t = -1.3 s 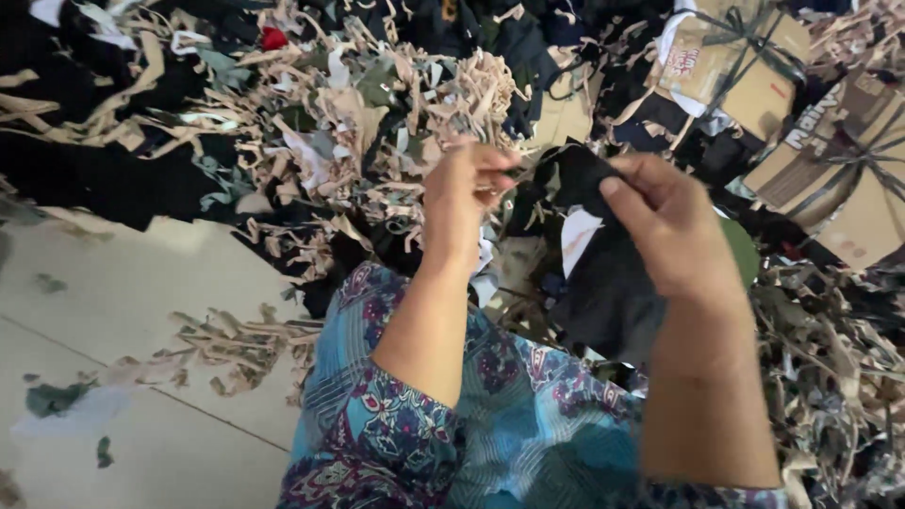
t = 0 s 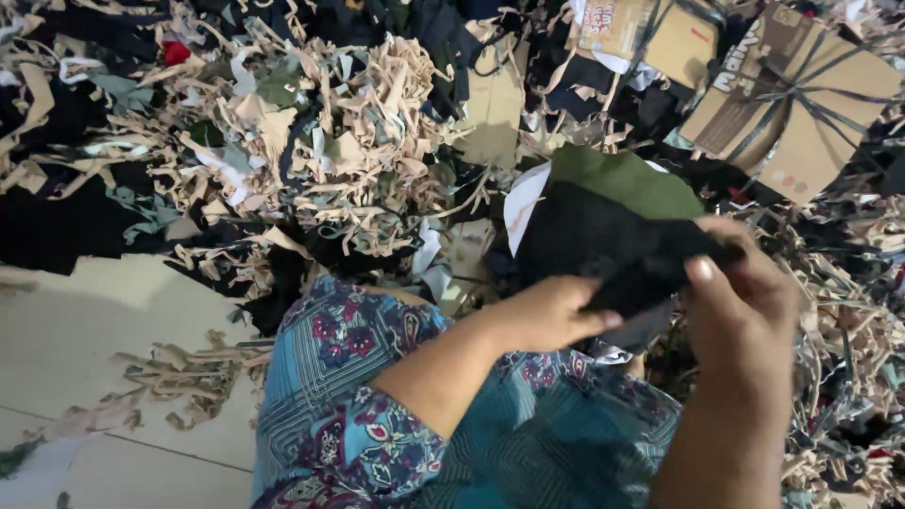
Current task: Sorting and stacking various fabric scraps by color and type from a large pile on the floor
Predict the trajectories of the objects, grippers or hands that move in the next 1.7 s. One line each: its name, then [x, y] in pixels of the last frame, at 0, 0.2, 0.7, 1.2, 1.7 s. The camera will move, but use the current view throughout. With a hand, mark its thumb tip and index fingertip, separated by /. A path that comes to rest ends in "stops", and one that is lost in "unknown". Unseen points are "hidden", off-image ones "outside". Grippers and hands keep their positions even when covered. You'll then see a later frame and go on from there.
black fabric piece: [658, 273] [671, 293] [578, 234] [563, 254] [549, 254]
left hand: [615, 323]/[621, 308] [627, 343]/[594, 353] [576, 274]/[561, 298] [538, 250]/[525, 243] [359, 237]/[357, 232]
right hand: [701, 267]/[692, 258] [730, 279]/[732, 259] [593, 175]/[607, 161] [549, 213]/[572, 165] [537, 219]/[563, 169]

